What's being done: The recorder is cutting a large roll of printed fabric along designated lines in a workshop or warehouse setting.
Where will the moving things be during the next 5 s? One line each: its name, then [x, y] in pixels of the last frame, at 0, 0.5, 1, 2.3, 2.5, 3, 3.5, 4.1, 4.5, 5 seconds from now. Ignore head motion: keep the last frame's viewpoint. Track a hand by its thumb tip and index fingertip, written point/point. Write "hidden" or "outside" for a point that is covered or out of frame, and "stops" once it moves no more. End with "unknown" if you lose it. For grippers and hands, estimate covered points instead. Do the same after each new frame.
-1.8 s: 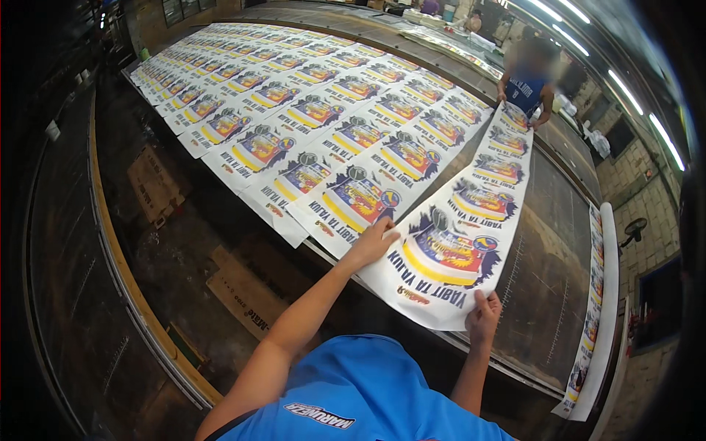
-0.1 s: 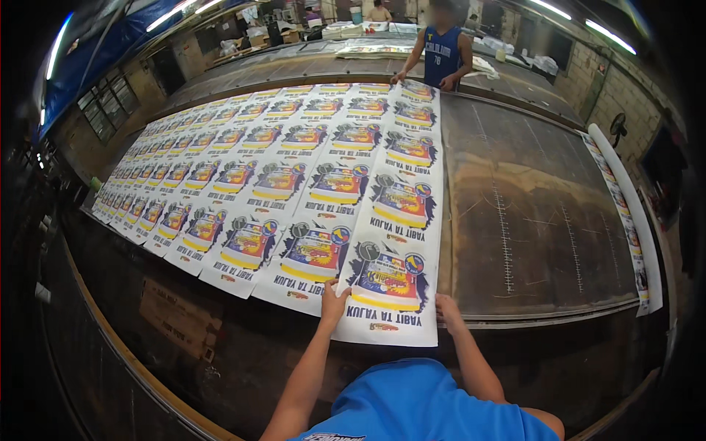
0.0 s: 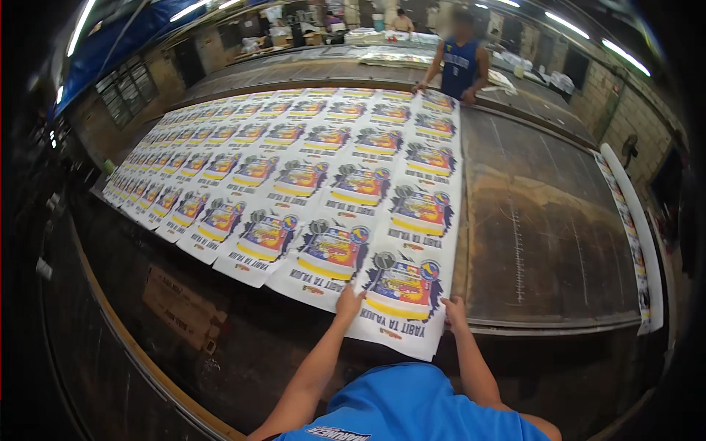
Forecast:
stack of printed fabric strips: [419, 212] [418, 212] [377, 185] [345, 194] [340, 191] [294, 172] [264, 183] [281, 191] [255, 188] [234, 168]
left hand: [366, 291]/[353, 285] [377, 281]/[369, 274] [322, 260]/[324, 261] [323, 280]/[321, 280] [324, 276]/[322, 279] [252, 232]/[257, 234] [225, 234]/[225, 236] [250, 252]/[250, 249] [228, 238]/[232, 233] [186, 218]/[189, 210]
right hand: [442, 299]/[451, 296] [455, 288]/[455, 290] [436, 257]/[435, 252] [335, 273]/[332, 267] [339, 262]/[333, 256] [319, 268]/[321, 263] [282, 272]/[284, 265] [308, 262]/[308, 269] [284, 267]/[286, 267] [271, 242]/[268, 243]

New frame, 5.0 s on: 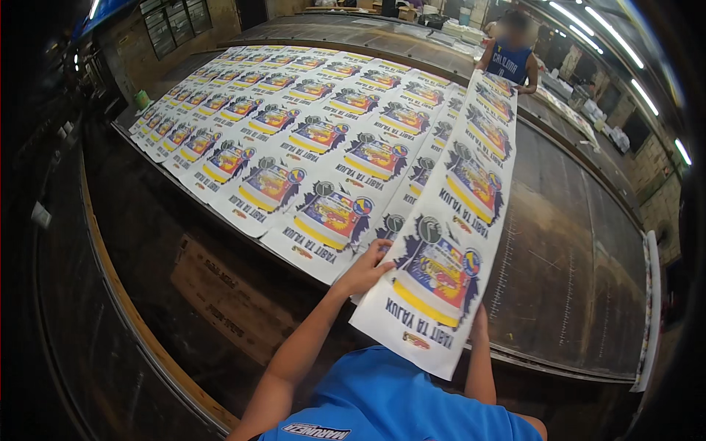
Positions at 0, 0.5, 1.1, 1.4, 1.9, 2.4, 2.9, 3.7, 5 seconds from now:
stack of printed fabric strips: [468, 198] [432, 194] [428, 187] [406, 158] [360, 164] [339, 161] [287, 130] [304, 139] [257, 122]
left hand: [394, 265]/[394, 248] [356, 265]/[351, 257] [382, 242]/[382, 234] [342, 211]/[345, 196] [298, 224]/[295, 215] [293, 217]/[297, 202] [240, 181]/[248, 166] [238, 200]/[241, 198] [215, 179]/[216, 174]
right hand: [479, 299]/[466, 294] [439, 296]/[440, 297] [436, 299]/[430, 297] [428, 280]/[420, 273] [365, 261]/[381, 261] [359, 258]/[365, 254] [331, 209]/[315, 202] [297, 231]/[307, 237] [244, 198]/[253, 198]

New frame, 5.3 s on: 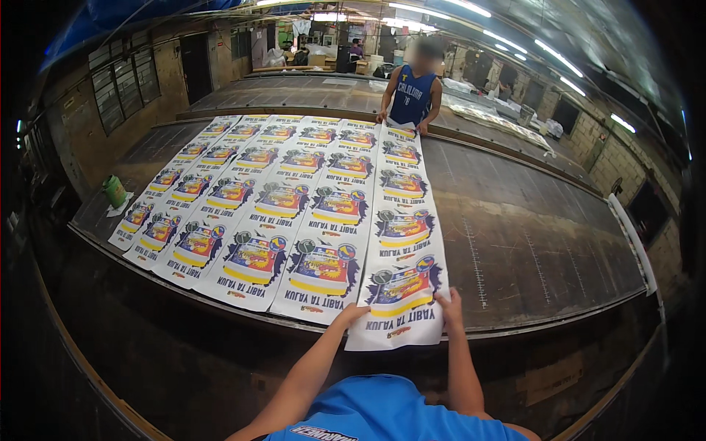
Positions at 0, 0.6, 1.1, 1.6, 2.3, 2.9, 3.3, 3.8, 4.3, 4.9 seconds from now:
stack of printed fabric strips: [404, 226] [373, 210] [326, 217] [331, 218] [257, 193] [277, 211] [272, 209] [204, 163] [174, 169] [209, 196]
left hand: [369, 307]/[360, 304] [329, 289]/[327, 281] [283, 288]/[275, 281] [299, 303]/[298, 298] [224, 255]/[228, 250] [182, 252]/[175, 249] [180, 243]/[170, 237] [182, 254]/[176, 246] [180, 258]/[185, 256] [168, 258]/[175, 258]
right hand: [436, 295]/[439, 292] [402, 279]/[407, 281] [369, 300]/[378, 301] [355, 300]/[355, 301] [280, 258]/[285, 260] [297, 295]/[303, 298] [283, 293]/[287, 293] [203, 187]/[212, 185] [170, 208]/[177, 207] [205, 274]/[210, 275]

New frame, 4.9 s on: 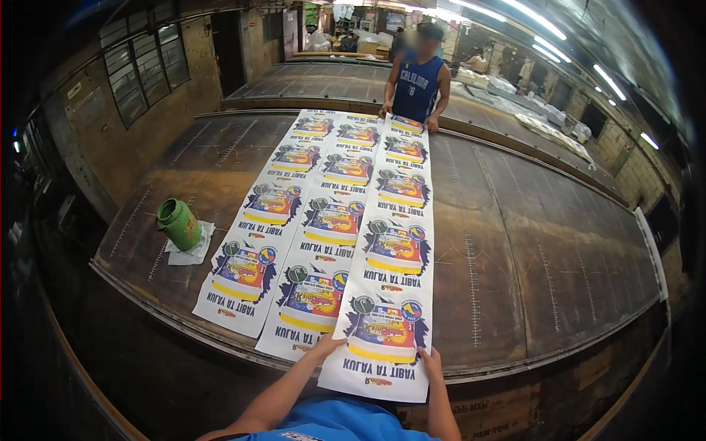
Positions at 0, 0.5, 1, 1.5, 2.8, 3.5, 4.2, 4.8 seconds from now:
stack of printed fabric strips: [396, 245] [395, 239] [332, 223] [332, 234] [260, 217] [261, 214] [273, 230] [302, 189]
left hand: [348, 338]/[348, 332] [355, 333]/[358, 325] [266, 320]/[270, 315] [294, 329]/[291, 320] [220, 294]/[213, 289] [213, 278]/[214, 282] [198, 328]/[200, 328] [316, 362]/[314, 338]
right hand: [420, 348]/[419, 345] [427, 346]/[428, 338] [368, 332]/[382, 318] [358, 348]/[375, 338] [268, 306]/[277, 308] [281, 306]/[284, 309] [257, 366]/[262, 361] outside

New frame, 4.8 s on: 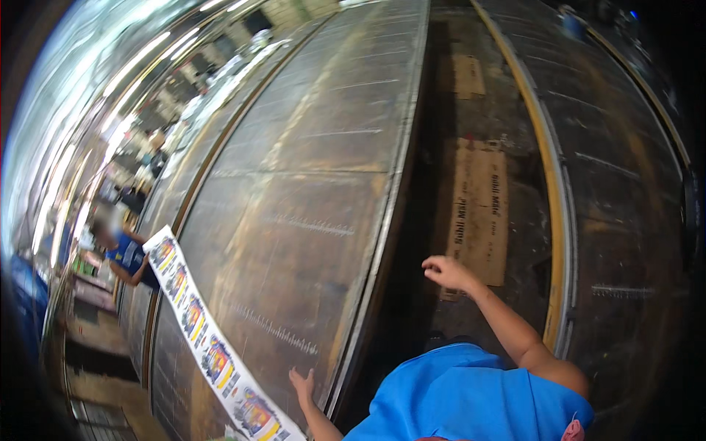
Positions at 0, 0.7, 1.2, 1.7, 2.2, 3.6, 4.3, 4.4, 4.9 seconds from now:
left hand: [312, 372]/[292, 367] [405, 222]/[385, 225] unknown
right hand: [427, 274]/[426, 267] [618, 168]/[624, 169] [624, 185]/[632, 185] [598, 108]/[607, 115] [558, 61]/[566, 65] [508, 17]/[510, 14] [518, 24]/[521, 19] [519, 23]/[521, 17] [497, 9]/[502, 9]

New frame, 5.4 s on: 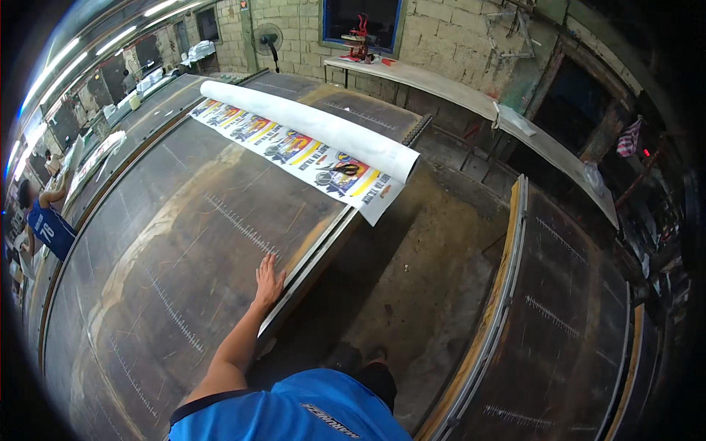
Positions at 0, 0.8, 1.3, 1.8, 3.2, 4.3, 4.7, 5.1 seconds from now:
large roll of printed fabric: [314, 126] [314, 126] [305, 143] [296, 149] [299, 153] [281, 172] [264, 189] [234, 212]
black-handled scissors: [342, 169] [342, 169] [347, 171] [368, 140] [421, 117] [342, 197] [339, 193] [273, 247]
left hand: [284, 273]/[273, 254] [351, 184]/[335, 173] [355, 177]/[339, 175] [363, 144]/[360, 150] [415, 185]/[402, 176] [380, 219]/[367, 231] [351, 243]/[342, 253] [326, 273]/[319, 282]
right hand: outside [502, 201]/[501, 195] [366, 163]/[351, 148] [354, 154]/[347, 155] [419, 128]/[411, 129] [350, 209]/[332, 207] [346, 203]/[330, 199] [282, 247]/[265, 244]

